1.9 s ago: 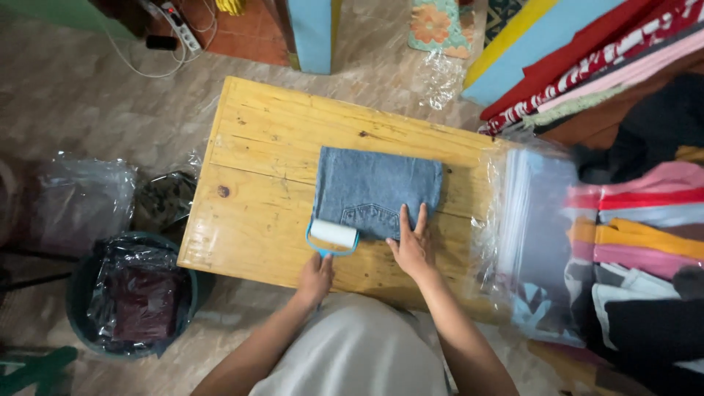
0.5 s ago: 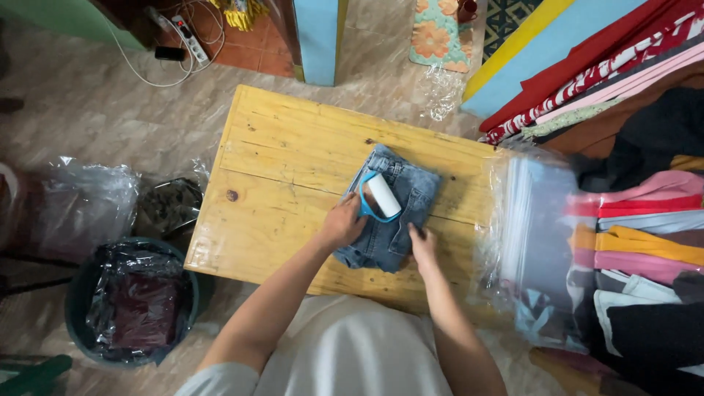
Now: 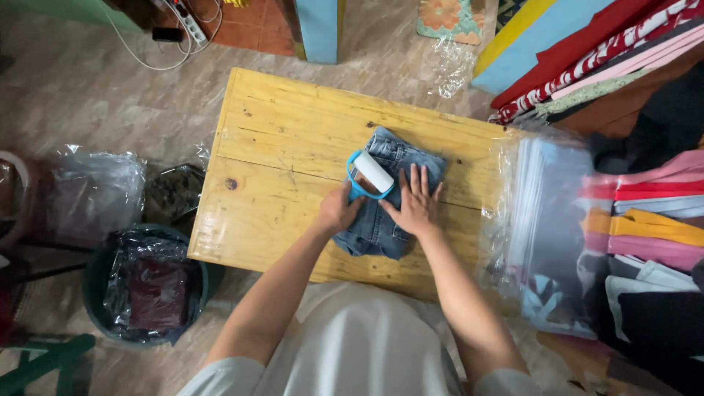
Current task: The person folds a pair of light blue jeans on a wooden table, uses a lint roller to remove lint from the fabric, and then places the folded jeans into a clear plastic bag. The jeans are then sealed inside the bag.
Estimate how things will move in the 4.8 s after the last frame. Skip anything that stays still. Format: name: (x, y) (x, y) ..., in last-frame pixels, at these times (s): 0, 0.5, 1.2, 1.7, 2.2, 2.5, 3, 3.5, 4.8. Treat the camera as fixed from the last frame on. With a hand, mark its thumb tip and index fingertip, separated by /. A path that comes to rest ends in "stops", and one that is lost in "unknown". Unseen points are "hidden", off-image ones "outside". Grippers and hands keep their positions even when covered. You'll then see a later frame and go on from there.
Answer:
light blue folded jeans: (388, 195) (384, 199) (387, 213) (387, 211) (389, 190) stops
blue lint roller: (367, 180) (327, 188) (340, 171) (342, 168) (413, 202) (421, 209) (418, 195) (389, 150) (429, 229)
left hand: (365, 198)/(353, 184) (335, 208)/(323, 215) (353, 194)/(333, 191) (350, 186)/(335, 190) (397, 248)/(391, 228) (354, 209)/(339, 188) (355, 176)/(342, 171) (358, 179)/(356, 155) (354, 184)/(340, 158)
right hand: (380, 202)/(400, 171) (403, 182)/(419, 153) (413, 174)/(428, 173) (402, 190)/(416, 172) (401, 220)/(405, 208) (411, 219)/(414, 225) (410, 218)/(415, 220) (382, 166)/(391, 172) (423, 253)/(434, 249)

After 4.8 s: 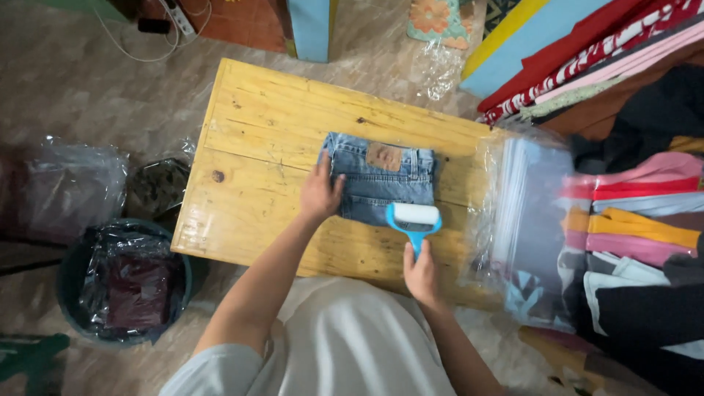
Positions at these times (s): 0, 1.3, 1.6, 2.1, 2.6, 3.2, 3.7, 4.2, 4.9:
blue lint roller: (415, 222) (467, 181) (466, 156) (462, 166) stops
left hand: (341, 177)/(327, 151) (352, 188)/(342, 163) (351, 183)/(334, 157) (359, 180)/(363, 153) (350, 166)/(354, 144) (351, 166)/(353, 144) (351, 167)/(352, 145) (323, 200)/(314, 176) (325, 216)/(319, 193)
right hand: (410, 246)/(420, 242) (464, 194)/(468, 201) (463, 168)/(467, 173) (371, 178)/(379, 153) (371, 170)/(390, 150) (417, 170)/(429, 151) (504, 263)/(524, 255) (521, 261)/(523, 257) (549, 260)/(549, 259)

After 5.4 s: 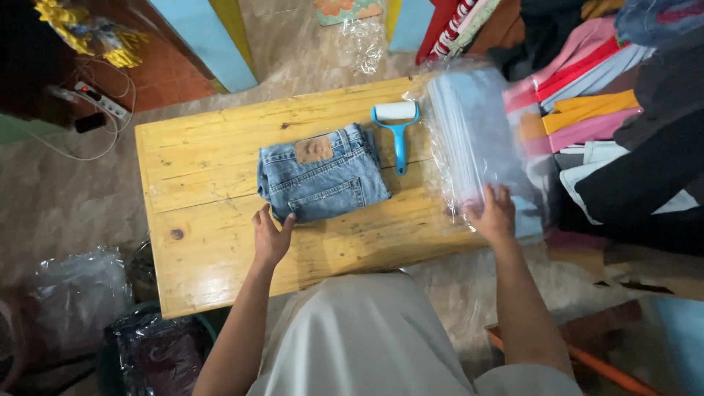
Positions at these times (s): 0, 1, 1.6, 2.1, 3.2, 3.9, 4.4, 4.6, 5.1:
clear plastic bag: hidden hidden (490, 152) (486, 155) (378, 205) (235, 214) (271, 204) (264, 185) (251, 190)
left hand: (293, 217)/(268, 205) (412, 228)/(409, 221) (468, 219)/(468, 224) (458, 220)/(453, 227) (307, 253)/(310, 267) (175, 276)/(173, 287) (241, 281)/(227, 272) (251, 278)/(230, 273) (275, 241)/(274, 225)
right hand: (466, 208)/(486, 184) (476, 225)/(479, 224) (469, 226)/(474, 224) (461, 209)/(478, 183) (473, 202)/(485, 182) (311, 196)/(308, 194) (345, 203)/(346, 202) (344, 202)/(345, 199) (326, 174)/(334, 171)

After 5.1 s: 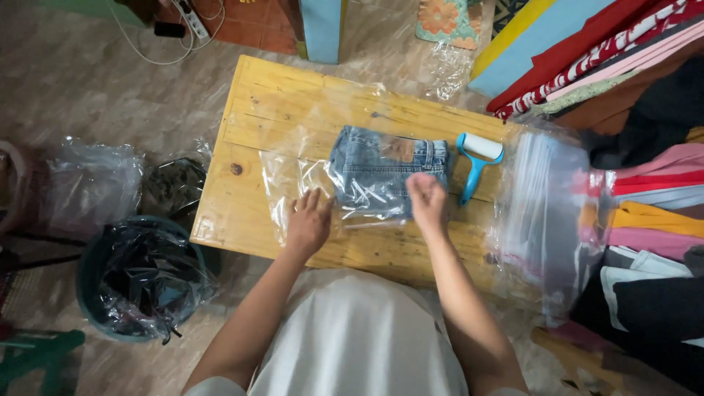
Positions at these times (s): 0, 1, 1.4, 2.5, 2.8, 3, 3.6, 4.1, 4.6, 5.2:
light blue folded jeans: (391, 174) (478, 242) (480, 218) (402, 193) (408, 200) (415, 202) (443, 221) (458, 233) (424, 235) (420, 227)
clear plastic bag: (336, 160) (335, 157) (346, 152) (346, 152) (346, 152) (346, 152) (346, 152) (355, 146) (389, 141) (390, 138)
left hand: (329, 214)/(333, 200) (343, 229)/(330, 194) (435, 223)/(437, 208) (393, 217)/(378, 172) (393, 221)/(370, 169) (403, 233)/(383, 179) (365, 212)/(351, 199) (348, 210)/(345, 207) (377, 181)/(370, 183) (382, 194)/(376, 193)
right hand: (408, 174)/(413, 174) (486, 272)/(531, 262) (480, 289)/(509, 274) (419, 204)/(425, 203) (396, 205)/(426, 193) (404, 209)/(452, 202) (443, 215)/(461, 207) (456, 239)/(475, 221) (437, 267)/(443, 236) (420, 235)/(434, 212)

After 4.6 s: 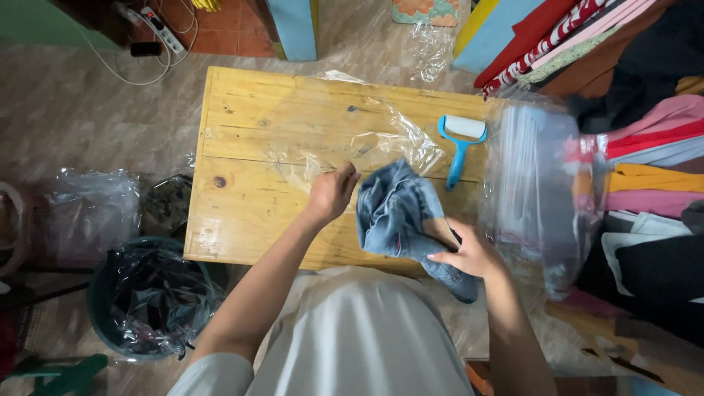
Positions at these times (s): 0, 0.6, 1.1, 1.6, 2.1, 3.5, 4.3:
light blue folded jeans: (412, 224) (410, 217) (378, 204) (341, 207) (349, 181) (341, 166) (335, 154)
clear plastic bag: (352, 137) (345, 136) (341, 156) (328, 171) (339, 167) (335, 163) (327, 159)
left hand: (358, 177)/(352, 179) (362, 190)/(356, 189) (306, 192)/(299, 188) (308, 184)/(352, 185) (302, 190)/(345, 190) (309, 217)/(279, 190) (331, 247)/(344, 217)
right hand: (425, 256)/(428, 225) (407, 225)/(419, 200) (378, 214)/(391, 188) (359, 250)/(375, 189) (365, 225)/(347, 203) (368, 221)/(356, 196) (377, 197)/(366, 175)

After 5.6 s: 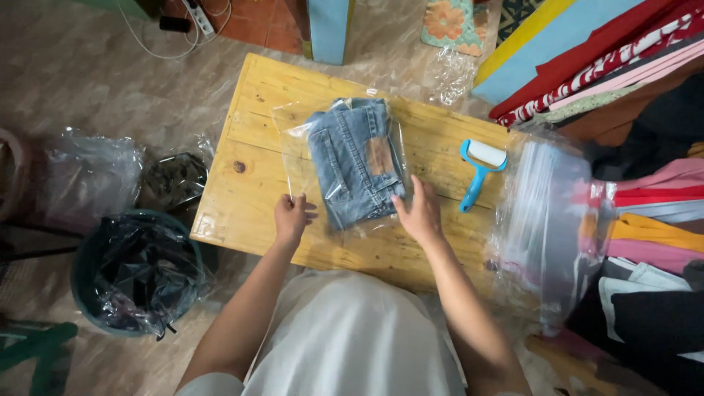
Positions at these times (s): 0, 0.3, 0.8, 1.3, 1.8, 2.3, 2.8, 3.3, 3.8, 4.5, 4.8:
light blue folded jeans: (355, 163) (352, 163) (361, 166) (371, 193) (371, 193) (373, 188) (382, 181) (353, 185) (362, 185) (356, 206) (358, 207)
clear plastic bag: (345, 165) (344, 163) (357, 164) (367, 187) (367, 187) (370, 185) (378, 179) (354, 183) (361, 179) (359, 195) (359, 196)
left hand: (302, 193)/(300, 201) (306, 180)/(274, 170) (351, 223)/(338, 177) (366, 216)/(352, 170) (336, 194)/(313, 171) (326, 196)/(327, 179) (359, 191)/(356, 197) (261, 165)/(298, 169) (299, 181)/(300, 180) (291, 169)/(299, 174) (294, 168)/(302, 174)
right hand: (394, 197)/(413, 175) (371, 193)/(385, 158) (366, 209)/(397, 184) (354, 187)/(360, 157) (368, 180)/(371, 153) (373, 190)/(385, 165) (420, 169)/(459, 125) (396, 167)/(416, 144) (337, 194)/(343, 165) (411, 154)/(418, 157) (394, 145)/(396, 154)

